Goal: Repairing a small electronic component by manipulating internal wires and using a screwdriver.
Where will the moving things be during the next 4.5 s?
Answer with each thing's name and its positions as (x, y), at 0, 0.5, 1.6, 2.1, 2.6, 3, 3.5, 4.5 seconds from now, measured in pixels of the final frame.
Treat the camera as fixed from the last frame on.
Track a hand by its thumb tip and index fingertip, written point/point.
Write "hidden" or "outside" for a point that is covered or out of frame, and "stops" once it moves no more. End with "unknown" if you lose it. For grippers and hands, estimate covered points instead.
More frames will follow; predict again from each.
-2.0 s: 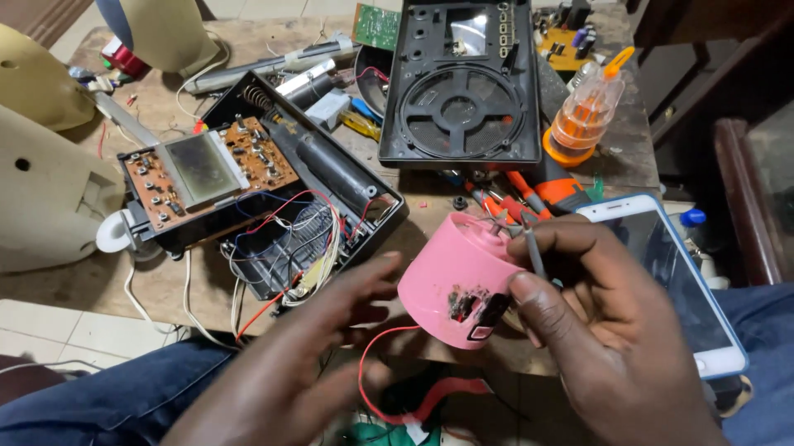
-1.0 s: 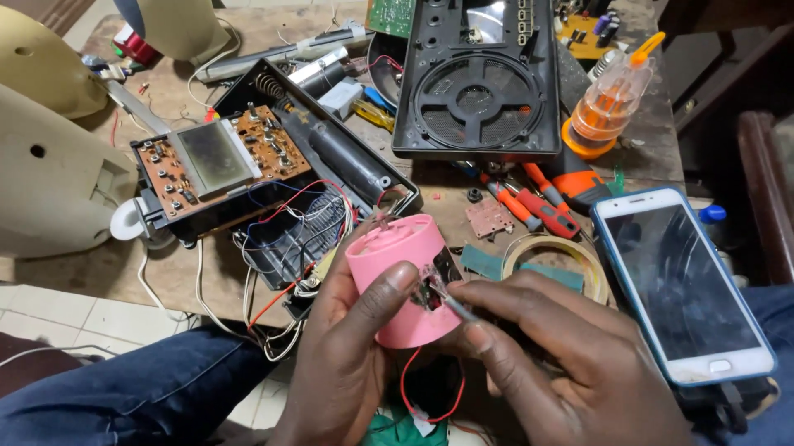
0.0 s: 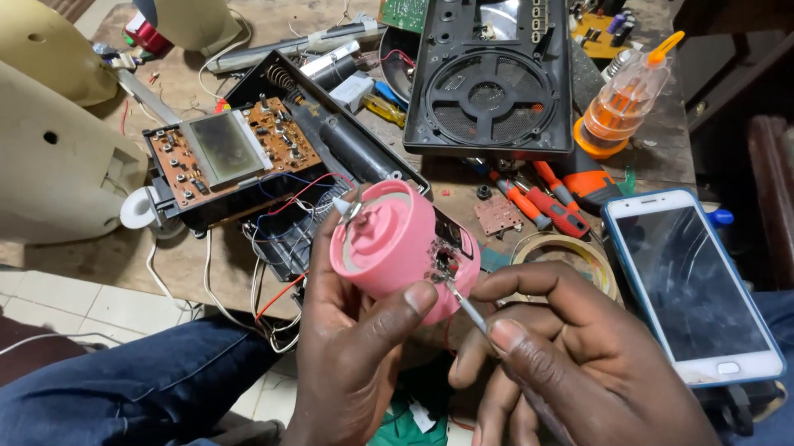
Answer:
pink mini blender base: (403, 251) (398, 259) (426, 264) (434, 265) (431, 271) (434, 268) stops
clear-handled tester screwdriver: (480, 322) (473, 323) (498, 285) (538, 321) (558, 277) (560, 300) (550, 309) (551, 326)
small green circuit board with wires: hidden hidden hidden hidden hidden (448, 267) (451, 249) (481, 272)
left hand: (426, 292)/(367, 199) (451, 302)/(361, 216) (429, 279)/(389, 204) (466, 312)/(404, 206) (428, 311)/(382, 202) (413, 289)/(393, 201) (406, 273)/(418, 225) (404, 261)/(408, 219)
right hand: (498, 331)/(466, 300) (489, 334)/(460, 311) (510, 305)/(500, 284) (486, 312)/(486, 288) (509, 291)/(506, 268) (490, 311)/(513, 280) (501, 304)/(508, 280) (491, 320)/(496, 299)

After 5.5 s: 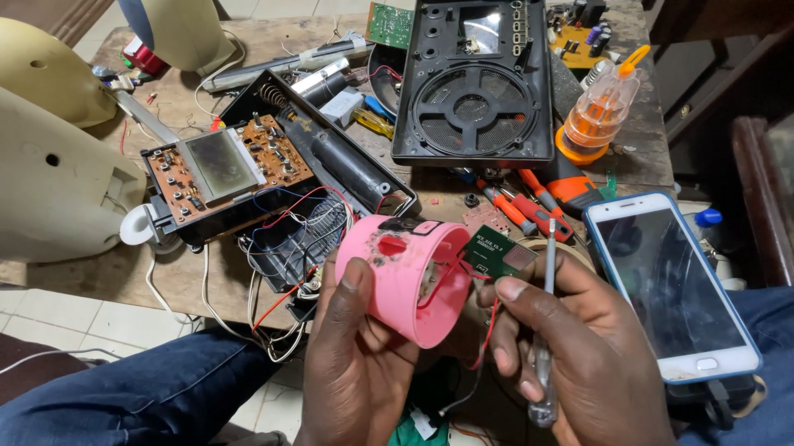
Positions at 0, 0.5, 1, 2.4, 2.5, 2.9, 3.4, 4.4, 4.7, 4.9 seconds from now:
pink mini blender base: (403, 278) (409, 270) (426, 285) (420, 292) (417, 289) (435, 310) (436, 315) (424, 308) (413, 295) (350, 279)
clear-handled tester screwdriver: (546, 328) (549, 314) (518, 318) (478, 297) (481, 312) (497, 335) (490, 337) (471, 329) (479, 326) (494, 244)
left hand: (357, 268)/(367, 236) (445, 325)/(384, 238) (417, 311)/(404, 257) (399, 285)/(413, 265) (406, 289)/(416, 271) (432, 313)/(450, 293) (430, 312)/(453, 284) (417, 307)/(428, 296) (390, 291)/(402, 273) (288, 261)/(312, 224)
right hand: (509, 285)/(505, 269) (517, 277)/(502, 237) (448, 354)/(470, 254) (508, 332)/(492, 283) (509, 338)/(489, 294) (533, 353)/(484, 321) (520, 355)/(483, 324) (498, 348)/(463, 331) (515, 337)/(478, 323) (506, 267)/(495, 240)

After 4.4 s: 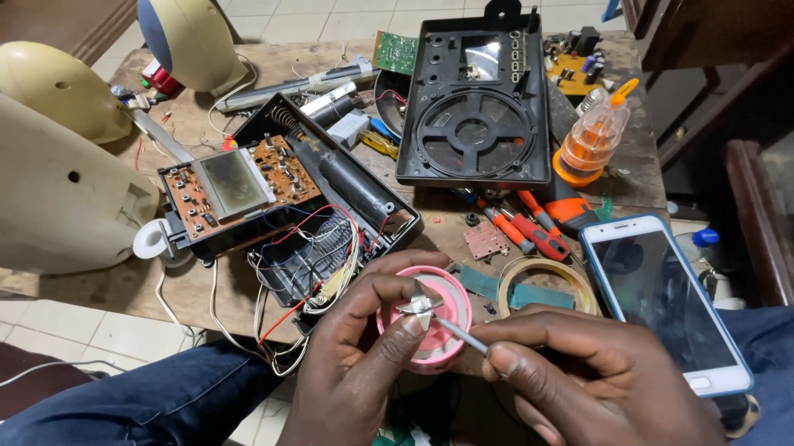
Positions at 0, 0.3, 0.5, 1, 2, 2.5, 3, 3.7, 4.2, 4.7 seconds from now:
pink mini blender base: (424, 318) (414, 306) (355, 291) (316, 307) (349, 313) (401, 307) (370, 317) (379, 311) (395, 306) (379, 308)
clear-handled tester screwdriver: (469, 339) (476, 337) (490, 258) (427, 241) stops
yellow-handled screwdriver: (380, 144) (380, 144) (380, 144) (380, 144) (459, 23) (602, 222) (584, 274) (549, 336) (519, 287) (446, 256)
left hand: (418, 318)/(428, 307) (393, 302)/(404, 285) (297, 273)/(319, 237) (259, 262)/(284, 234) (298, 287)/(320, 259) (415, 310)/(392, 245) (397, 317)/(377, 249) (429, 349)/(389, 273) (439, 330)/(401, 274) (420, 318)/(378, 266)
right hand: (494, 358)/(462, 341) (511, 348)/(475, 334) (503, 281)/(492, 255) (401, 157)/(394, 143) (432, 13)/(438, 18) (630, 212)/(604, 196) (588, 267)/(603, 256) (513, 361)/(496, 305) (499, 289)/(492, 241) (456, 278)/(439, 244)

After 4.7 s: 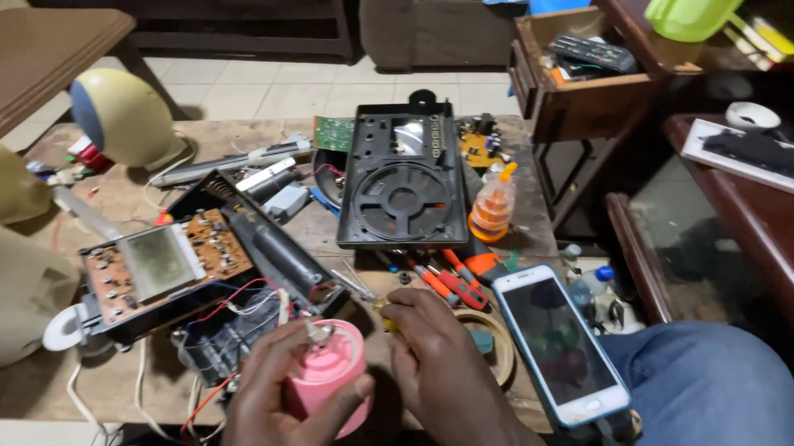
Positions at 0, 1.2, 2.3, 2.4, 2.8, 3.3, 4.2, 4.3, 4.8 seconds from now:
pink mini blender base: (326, 375) (321, 351) (276, 343) (261, 344) (253, 350) (300, 361) (294, 366) (298, 363) (319, 371)
yellow-handled screwdriver: (387, 317) hidden (374, 346) (374, 346) (361, 334) (506, 258) (391, 417) (385, 415) (359, 391)
small green circuit board with wires: hidden hidden (335, 326) (325, 327) (338, 347) hidden hidden hidden hidden
left hand: (366, 380)/(324, 333) (316, 367)/(283, 314) (208, 352)/(275, 307) (190, 354)/(257, 303) (214, 360)/(214, 311) (237, 358)/(256, 317) (260, 366)/(273, 314) (284, 369)/(278, 304) (374, 407)/(301, 298)
right hand: (397, 337)/(379, 307) (379, 338)/(368, 319) (393, 339)/(396, 327) (386, 355)/(388, 332) (404, 368)/(373, 334) (528, 277)/(526, 256) (369, 423)/(346, 379) (365, 419)/(339, 387) (383, 402)/(384, 445)

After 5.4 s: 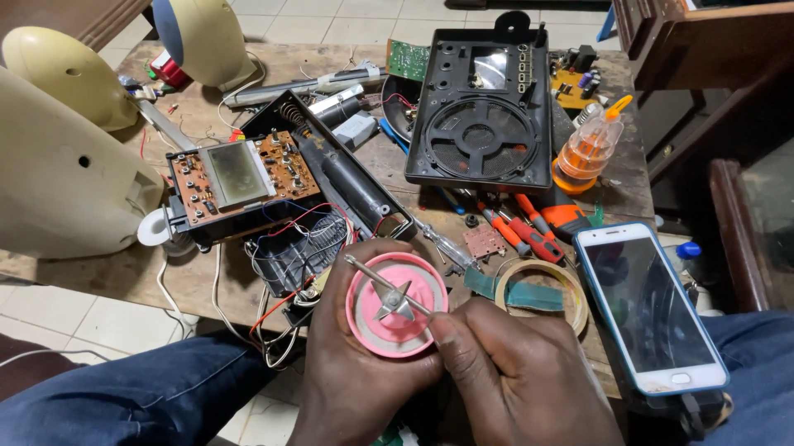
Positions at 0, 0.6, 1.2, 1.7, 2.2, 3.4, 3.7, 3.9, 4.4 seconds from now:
pink mini blender base: (397, 305) (400, 304) (413, 291) (411, 293) (402, 298) (408, 294) (424, 304) (436, 326) (444, 336)
yellow-handled screwdriver: (422, 310) (419, 302) (435, 289) (467, 330) (461, 330) (464, 328) (513, 324) (539, 325) (577, 333)
left hand: (456, 344)/(409, 260) (460, 333)/(410, 261) (461, 320)/(420, 258) (457, 319)/(408, 256) (417, 298)/(394, 262) (453, 313)/(397, 251) (474, 328)/(415, 263) (480, 336)/(421, 277) (484, 344)/(443, 288)
right hand: (438, 329)/(448, 360) (433, 319)/(461, 357) (445, 307)/(471, 349) (410, 334)/(462, 350) (398, 332)/(452, 343) (420, 314)/(436, 329) (472, 317)/(482, 353) (497, 320)/(485, 337) (530, 326)/(506, 297)

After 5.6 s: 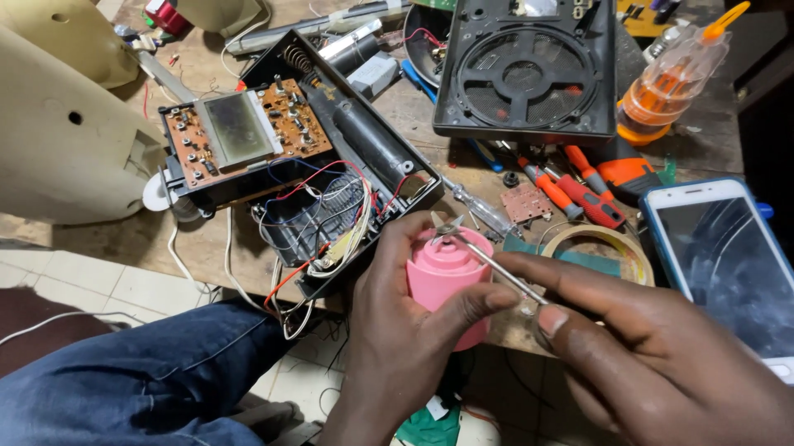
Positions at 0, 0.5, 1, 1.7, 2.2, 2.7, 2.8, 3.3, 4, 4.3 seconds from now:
pink mini blender base: (450, 285) (445, 281) (448, 273) (451, 266) (441, 266) (440, 268) (439, 266) (443, 290) (503, 331) (506, 338)
yellow-handled screwdriver: (538, 299) (524, 297) (527, 291) (524, 289) (514, 284) (512, 285) (513, 283) (576, 327) (600, 285) (590, 274)
left hand: (507, 291)/(447, 226) (489, 251)/(453, 234) (493, 241)/(457, 234) (494, 232)/(461, 231) (480, 228)/(436, 219) (478, 228)/(432, 218) (482, 232)/(438, 219) (496, 281)/(449, 241) (483, 302)/(480, 259) (513, 324)/(489, 271)
right hand: (541, 315)/(483, 255) (533, 315)/(475, 243) (537, 310)/(479, 239) (537, 302)/(485, 237) (533, 304)/(469, 241) (529, 302)/(453, 235) (530, 308)/(466, 242) (536, 322)/(476, 268) (534, 274)/(525, 249) (528, 278)/(522, 260)

